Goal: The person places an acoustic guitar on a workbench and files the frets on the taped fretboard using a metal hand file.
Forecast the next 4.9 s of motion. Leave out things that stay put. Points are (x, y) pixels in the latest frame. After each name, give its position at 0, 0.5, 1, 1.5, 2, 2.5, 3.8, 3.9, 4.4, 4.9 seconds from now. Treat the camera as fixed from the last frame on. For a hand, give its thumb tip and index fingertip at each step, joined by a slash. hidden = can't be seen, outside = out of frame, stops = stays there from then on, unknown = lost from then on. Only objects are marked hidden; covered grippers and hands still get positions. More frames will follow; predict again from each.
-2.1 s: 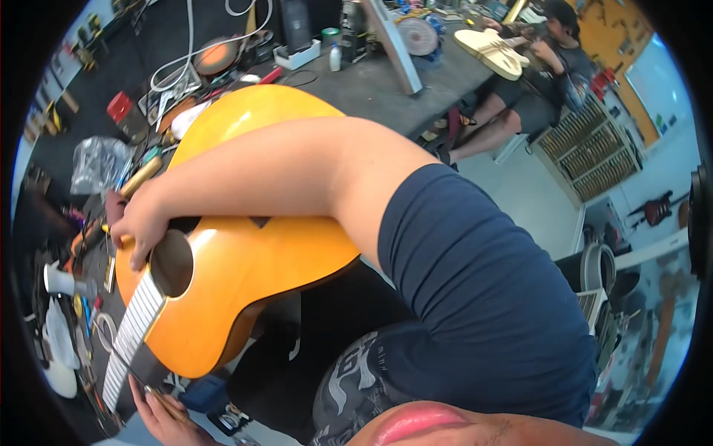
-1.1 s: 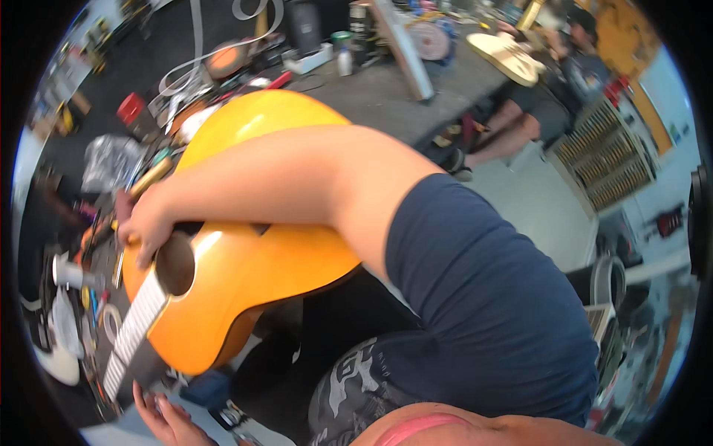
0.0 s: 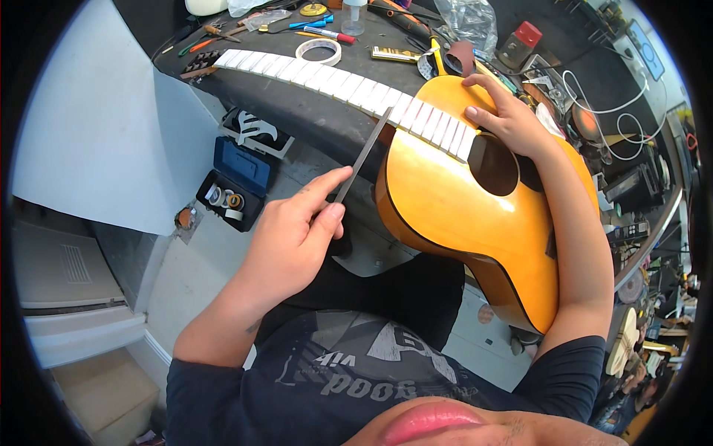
metal hand file with wooden handle: (359, 163) (354, 163) (324, 179) (352, 160) (389, 102) (382, 111) (387, 96) (386, 101) (380, 109) (353, 159)
left hand: (337, 206)/(347, 172) (332, 206)/(341, 170) (298, 240)/(307, 191) (324, 216)/(336, 183) (370, 128)/(374, 106) (361, 143)/(365, 118) (369, 119)/(370, 102) (368, 128)/(369, 110) (365, 129)/(371, 103) (327, 220)/(339, 178)
right hand: (467, 107)/(467, 80) (465, 105)/(466, 79) (461, 103)/(463, 78) (462, 105)/(464, 79) (461, 102)/(463, 74) stops

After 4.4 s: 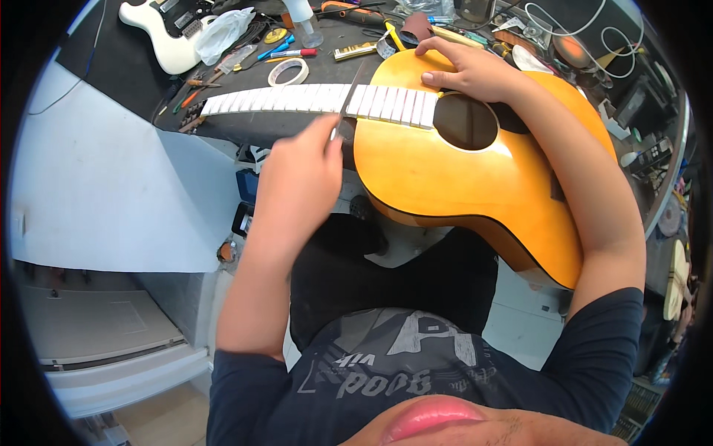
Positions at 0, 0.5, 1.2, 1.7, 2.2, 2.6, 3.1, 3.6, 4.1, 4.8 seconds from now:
metal hand file with wooden handle: (343, 110) (330, 165) (343, 105) (346, 99) (340, 99) (339, 92) (334, 168) (335, 164) (326, 163) (347, 121)
left hand: (334, 133)/(334, 108) (323, 225)/(322, 185) (333, 140)/(336, 111) (333, 133)/(335, 105) (329, 129)/(328, 104) (328, 116)/(327, 95) (322, 219)/(324, 187) (329, 208)/(330, 184) (317, 211)/(315, 188) (328, 162)/(329, 143)
right hand: (423, 74)/(423, 51) (423, 74)/(424, 51) (420, 73)/(421, 51) (418, 73)/(417, 50) (414, 73)/(414, 50) (410, 72)/(411, 49) (412, 73)/(413, 50) stops

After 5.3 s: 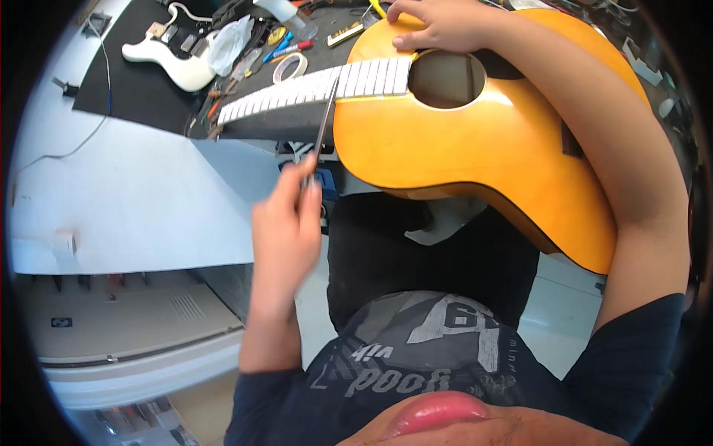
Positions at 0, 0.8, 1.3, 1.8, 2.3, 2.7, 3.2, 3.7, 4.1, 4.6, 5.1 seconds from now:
metal hand file with wooden handle: (321, 134) (320, 144) (321, 145) (319, 145) (321, 140) (323, 157) (324, 135) (321, 107) (322, 111) (324, 90) (325, 87)
left hand: (312, 175)/(313, 149) (314, 176)/(314, 156) (316, 192)/(316, 169) (310, 190)/(313, 168) (313, 191)/(313, 168) (314, 199)/(314, 173) (316, 185)/(315, 164) (310, 139)/(310, 122) (312, 148)/(313, 130) (311, 124)/(313, 105) (314, 108)/(313, 92)

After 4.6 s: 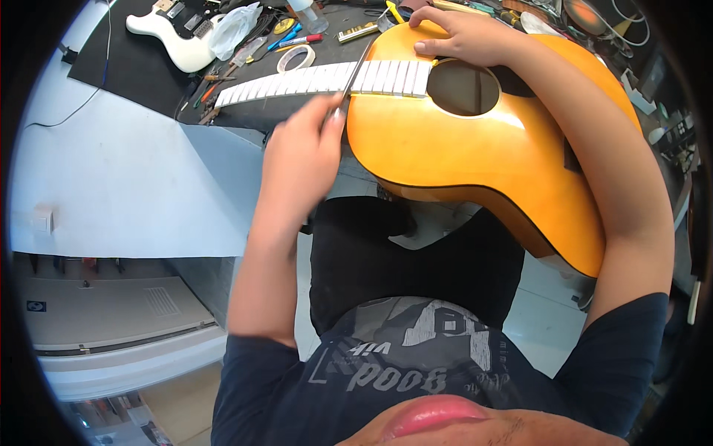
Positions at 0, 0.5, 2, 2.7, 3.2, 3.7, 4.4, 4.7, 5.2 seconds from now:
metal hand file with wooden handle: (349, 85) (350, 81) (351, 103) (344, 121) (350, 107) (351, 92) (350, 122) (355, 71) (358, 75)
left hand: (332, 117)/(334, 98) (337, 101)/(336, 85) (347, 128)/(347, 99) (337, 165)/(337, 132) (337, 149)/(341, 114) (340, 129)/(343, 93) (339, 168)/(340, 140) (347, 103)/(345, 73) (351, 103)/(349, 78)
right hand: (416, 51)/(420, 27) (419, 52)/(424, 26) (434, 46)/(428, 22) (433, 47)/(428, 27) (430, 45)/(428, 24) (427, 46)/(424, 21) (438, 47)/(437, 27) (424, 45)/(426, 25) (427, 46)/(427, 24)

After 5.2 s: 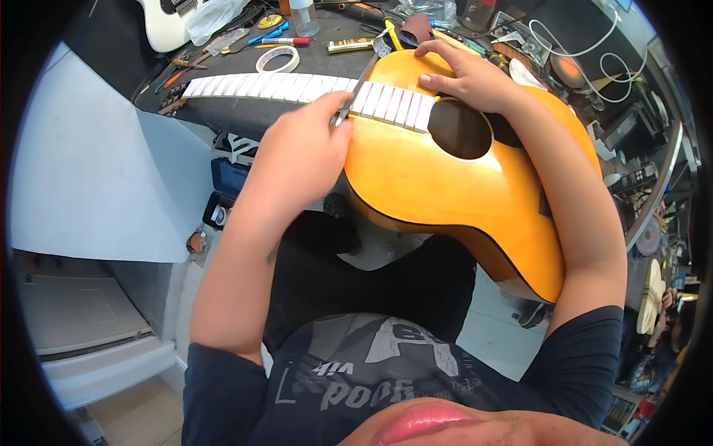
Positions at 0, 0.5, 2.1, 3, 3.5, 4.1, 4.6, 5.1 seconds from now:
metal hand file with wooden handle: (354, 94) (351, 104) (331, 154) (326, 161) (334, 140) (347, 111) (351, 99) (319, 156)
left hand: (343, 121)/(341, 93) (336, 131)/(340, 95) (317, 201)/(320, 158) (314, 211)/(316, 169) (315, 190)/(321, 153) (332, 150)/(338, 116) (336, 136)/(338, 106) (302, 226)/(300, 176)

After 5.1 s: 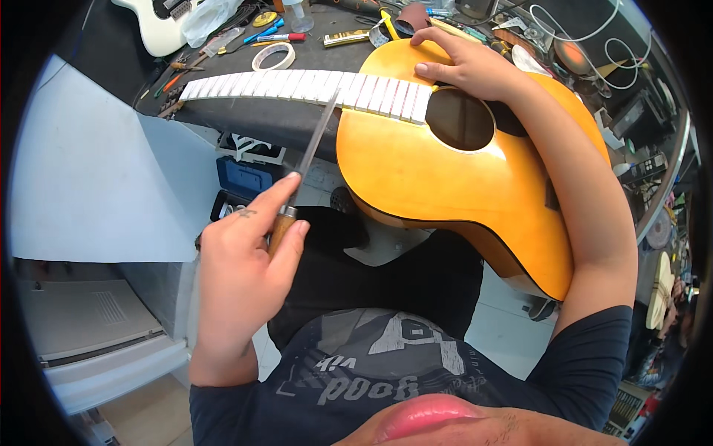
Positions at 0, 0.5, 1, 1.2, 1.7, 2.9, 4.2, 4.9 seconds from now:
metal hand file with wooden handle: (310, 153) (335, 119) (321, 143) (323, 147) (351, 83) (327, 126) (342, 105) (331, 148)
left hand: (295, 225)/(291, 175) (322, 169)/(320, 140) (301, 209)/(305, 166) (311, 212)/(312, 175) (329, 118)/(334, 91) (305, 179)/(302, 147) (325, 141)/(323, 110) (313, 203)/(312, 167)
right hand: (417, 65)/(419, 42) (416, 66)/(415, 41) (410, 66)/(413, 43) (409, 64)/(411, 40) (402, 67)/(408, 39) (403, 71)/(409, 45) (405, 70)/(411, 43) (411, 73)/(416, 45)

